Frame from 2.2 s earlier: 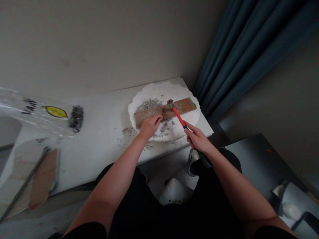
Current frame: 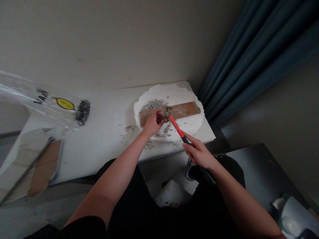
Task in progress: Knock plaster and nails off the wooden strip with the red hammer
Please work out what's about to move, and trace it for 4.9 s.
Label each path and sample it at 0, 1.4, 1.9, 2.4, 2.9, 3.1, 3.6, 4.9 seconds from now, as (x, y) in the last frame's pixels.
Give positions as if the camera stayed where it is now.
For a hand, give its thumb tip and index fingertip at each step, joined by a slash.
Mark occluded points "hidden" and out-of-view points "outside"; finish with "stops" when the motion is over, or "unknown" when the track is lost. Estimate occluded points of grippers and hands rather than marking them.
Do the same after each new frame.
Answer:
red and black claw hammer: (186, 141) (186, 140) (191, 137) (190, 136) (189, 136) (189, 135) (189, 135) (190, 139)
thin metal nail: hidden hidden hidden hidden (152, 122) (162, 117) (167, 118) (167, 119)
left hand: (162, 120)/(161, 112) (141, 145)/(139, 144) (139, 147)/(141, 146) (137, 144)/(138, 143) (152, 123)/(149, 119) (162, 118)/(161, 117) (166, 118)/(167, 120) (166, 121)/(166, 122)
right hand: (182, 144)/(179, 132) (184, 144)/(181, 132) (187, 139)/(185, 127) (186, 138)/(183, 129) (186, 138)/(183, 128) (185, 138)/(183, 128) (186, 137)/(184, 127) (188, 143)/(184, 129)

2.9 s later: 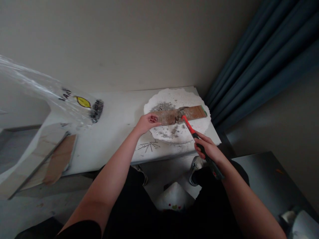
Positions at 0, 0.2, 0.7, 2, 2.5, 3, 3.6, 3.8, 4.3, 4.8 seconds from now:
red and black claw hammer: (196, 137) (196, 137) (197, 136) (198, 140) (195, 141) (195, 140) (194, 142) (193, 142) (197, 136) (194, 113)
thin metal nail: (160, 122) (170, 118) (175, 120) (175, 120) (174, 122) hidden hidden hidden hidden hidden
left hand: (161, 124)/(158, 119) (170, 119)/(169, 119) (174, 120)/(175, 121) (174, 123)/(173, 123) (173, 123)/(172, 124) (173, 123)/(173, 124) (167, 119)/(170, 113) (166, 120)/(169, 114) (163, 121)/(167, 117) (156, 121)/(158, 116)
right hand: (194, 139)/(191, 130) (193, 139)/(191, 130) (194, 138)/(191, 129) (196, 143)/(191, 131) (194, 144)/(190, 132) (194, 143)/(189, 131) (191, 144)/(187, 133) (191, 145)/(187, 133) (194, 138)/(191, 127) (191, 116)/(193, 107)

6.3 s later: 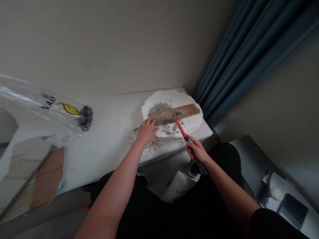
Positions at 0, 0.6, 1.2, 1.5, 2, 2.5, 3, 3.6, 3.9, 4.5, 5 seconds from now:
red and black claw hammer: (188, 141) (188, 142) (189, 141) (190, 142) (196, 124) (193, 118) stops
left hand: (157, 128)/(156, 121) (157, 127)/(155, 120) (157, 127)/(155, 121) (158, 127)/(156, 121) (161, 123)/(157, 120) (174, 125)/(174, 121) (188, 168)/(189, 164) (179, 168)/(182, 165) (179, 167)/(183, 163) (179, 166)/(183, 163) (193, 152)/(194, 150)
right hand: (186, 142)/(183, 134) (187, 143)/(183, 134) (188, 143)/(184, 134) (188, 143)/(184, 134) (194, 127)/(193, 117) (192, 120)/(193, 114) (178, 119)/(177, 118) (173, 120)/(172, 122) (173, 121)/(171, 121) (173, 118)/(174, 119) (172, 113)/(174, 115)

